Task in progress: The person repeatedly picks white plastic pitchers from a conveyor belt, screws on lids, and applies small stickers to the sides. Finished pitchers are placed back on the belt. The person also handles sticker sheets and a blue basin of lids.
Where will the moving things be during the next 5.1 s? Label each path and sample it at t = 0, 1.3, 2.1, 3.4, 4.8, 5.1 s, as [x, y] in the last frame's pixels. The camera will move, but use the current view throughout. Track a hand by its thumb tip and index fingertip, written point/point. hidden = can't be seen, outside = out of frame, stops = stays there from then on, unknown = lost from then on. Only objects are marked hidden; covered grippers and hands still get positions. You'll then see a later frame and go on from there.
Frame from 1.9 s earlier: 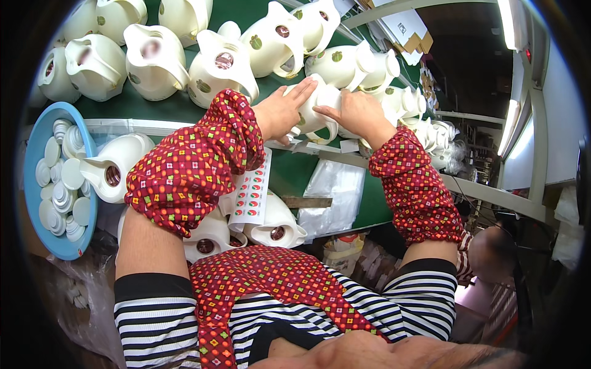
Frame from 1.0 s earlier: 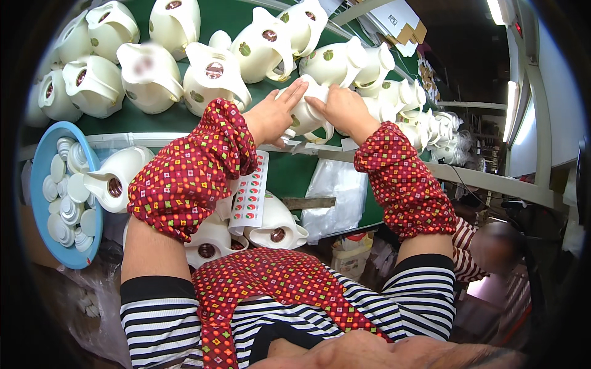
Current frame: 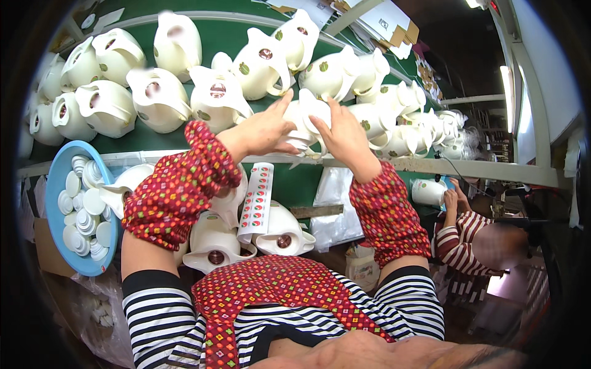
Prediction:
white screw lid: hidden [304, 17] [310, 27] [314, 28] [320, 30] [320, 30]
left hand: [292, 151]/[290, 132] [300, 41]/[299, 9] [302, 83]/[296, 62] [303, 82]/[307, 57] [243, 180]/[247, 144] [253, 166]/[258, 131]
right hand: [311, 120]/[331, 100] [301, 23]/[300, 20] [312, 38]/[310, 14] [312, 46]/[310, 21] [227, 70]/[220, 63] [229, 60]/[224, 55]

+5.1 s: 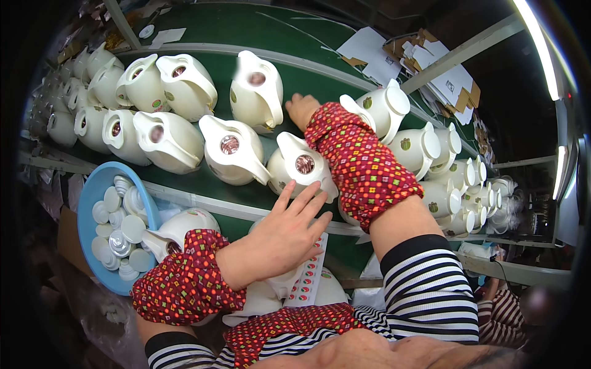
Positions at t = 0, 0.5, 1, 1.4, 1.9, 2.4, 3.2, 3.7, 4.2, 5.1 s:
white screw lid: hidden [362, 107] [360, 120] [362, 122] [365, 123] [366, 122] [363, 118] [355, 117] [361, 121] [374, 130]
left hand: [315, 248]/[326, 214] [343, 174]/[337, 134] [346, 171]/[336, 129] unknown
right hand: [297, 114]/[292, 106] [365, 98]/[371, 98] [363, 141]/[355, 104] [377, 136]/[350, 113] [372, 138]/[355, 109] [371, 139]/[353, 106] [348, 130]/[371, 118] [355, 133]/[361, 110] [355, 114]/[357, 115] [314, 252]/[328, 230]

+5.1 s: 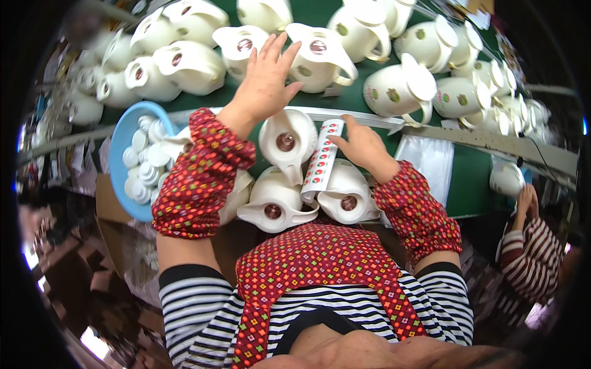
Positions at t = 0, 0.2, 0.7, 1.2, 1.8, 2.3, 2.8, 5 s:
white screw lid: hidden hidden hidden hidden [338, 44] [338, 40] [334, 40] [263, 36]
white screw lid: hidden hidden hidden [156, 166] [155, 167] [151, 133] [292, 91] [233, 133]
left hand: [296, 81]/[299, 45] [201, 127]/[187, 99] [163, 189]/[144, 180] [167, 175]/[148, 158] [162, 177]/[144, 158] [165, 146]/[140, 122] [286, 109]/[293, 75] [217, 119]/[240, 113]
right hand: [332, 139]/[346, 119] [313, 152]/[317, 128] [171, 175]/[157, 160] [171, 158]/[157, 143] [346, 66]/[334, 25] [352, 61]/[339, 26] [334, 50]/[335, 26] [265, 51]/[266, 14]

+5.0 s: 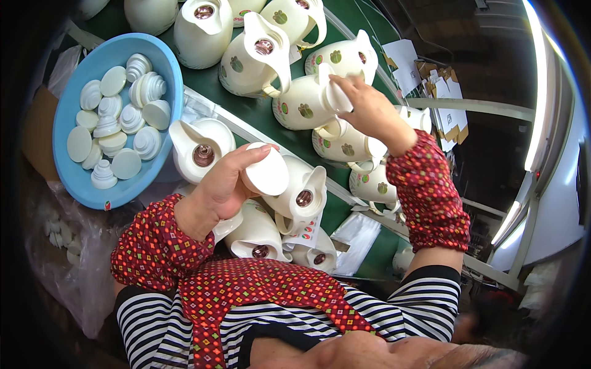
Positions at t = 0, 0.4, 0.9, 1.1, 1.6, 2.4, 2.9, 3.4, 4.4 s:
white screw lid: [339, 96] [335, 91] [335, 96] [337, 97] [354, 119] stops
white screw lid: [266, 170] [285, 143] [308, 135] [312, 135] [312, 110] [374, 62] [370, 59] [371, 63] [374, 64]
left hand: [262, 147]/[278, 151] [298, 157]/[297, 132] [305, 145]/[303, 96] [308, 145]/[304, 96] [314, 93]/[318, 94] [361, 96]/[353, 63] [357, 106]/[353, 74] [357, 107]/[352, 78] [367, 108]/[361, 98]
right hand: [327, 107]/[347, 73] [324, 99]/[350, 89] [332, 113]/[336, 81] [324, 109]/[351, 96] [331, 121]/[338, 87] [374, 75]/[367, 46] [361, 61]/[370, 44] [365, 66]/[374, 44] [366, 53]/[379, 70]

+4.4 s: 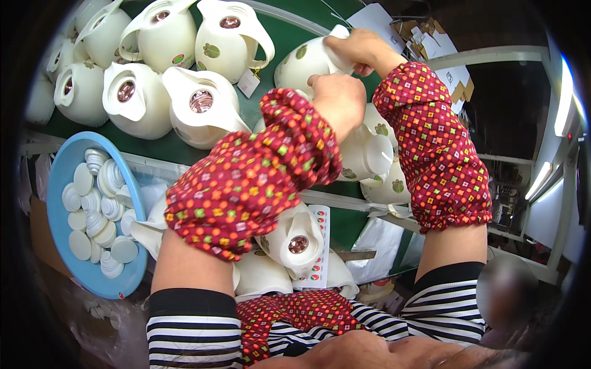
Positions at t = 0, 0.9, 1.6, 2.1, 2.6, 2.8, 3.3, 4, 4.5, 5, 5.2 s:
white screw lid: [340, 50] [348, 41] [350, 45] [353, 50] [350, 49] [345, 51] [351, 53] [359, 56] stops
white plastic pitcher: [297, 145] [297, 145] [297, 145] [297, 145] [297, 145] [297, 145] [297, 145] [297, 145] [305, 137] [311, 130] [311, 134]
white plastic pitcher: [310, 66] [316, 59] [315, 63] [319, 65] [321, 64] [318, 64] [324, 64] [330, 70] stops
left hand: [348, 108]/[337, 98] [328, 87]/[318, 71] [331, 87]/[323, 74] [342, 86]/[328, 80] [336, 88]/[326, 80] [339, 87]/[325, 80] [342, 87]/[327, 80] [299, 114]/[308, 74] [326, 155]/[320, 89] [327, 158]/[306, 98] [327, 159]/[311, 102]
right hand: [325, 40]/[350, 54] [340, 51]/[354, 29] [356, 59]/[343, 27] [339, 57]/[351, 32] [348, 59]/[354, 32] [339, 60]/[349, 36] [345, 65]/[349, 40] [322, 116]/[346, 93] [330, 148]/[337, 107] [326, 142]/[349, 107] [354, 133]/[325, 121]

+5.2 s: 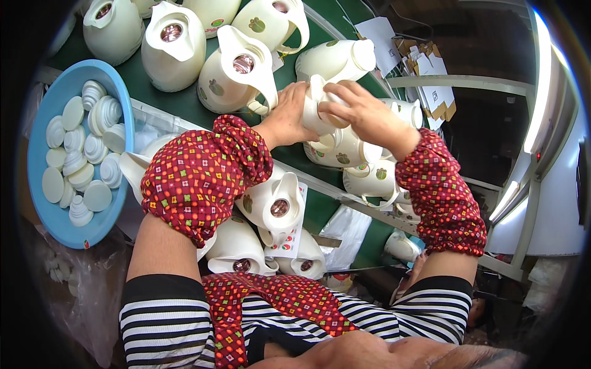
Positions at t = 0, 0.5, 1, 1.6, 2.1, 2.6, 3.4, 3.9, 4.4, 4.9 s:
white screw lid: [331, 106] [330, 106] [331, 110] [334, 112] [324, 103] [359, 133] stops
white plastic pitcher: [308, 109] [309, 111] [312, 112] [313, 111] [307, 115] [326, 136] stops
sheet of red and green stickers: [290, 234] [290, 234] [290, 234] [290, 234] [290, 234] [290, 220] [350, 237] [307, 288] [290, 307] [314, 294]
left hand: [314, 137]/[311, 83] [314, 137]/[309, 86] [315, 138]/[311, 86] [314, 137]/[310, 86] [312, 133]/[310, 92] [283, 183]/[291, 155] [351, 261]/[350, 219] [314, 279]/[310, 266] [310, 292]/[292, 289] [335, 276]/[331, 271]
right hand: [347, 115]/[325, 99] [343, 130]/[339, 90] [331, 126]/[340, 91] [326, 131]/[324, 93] [303, 98]/[333, 91] [310, 201]/[318, 203] [348, 267]/[349, 252] [368, 280]/[383, 271] [354, 294]/[367, 295] [363, 291]/[380, 288]

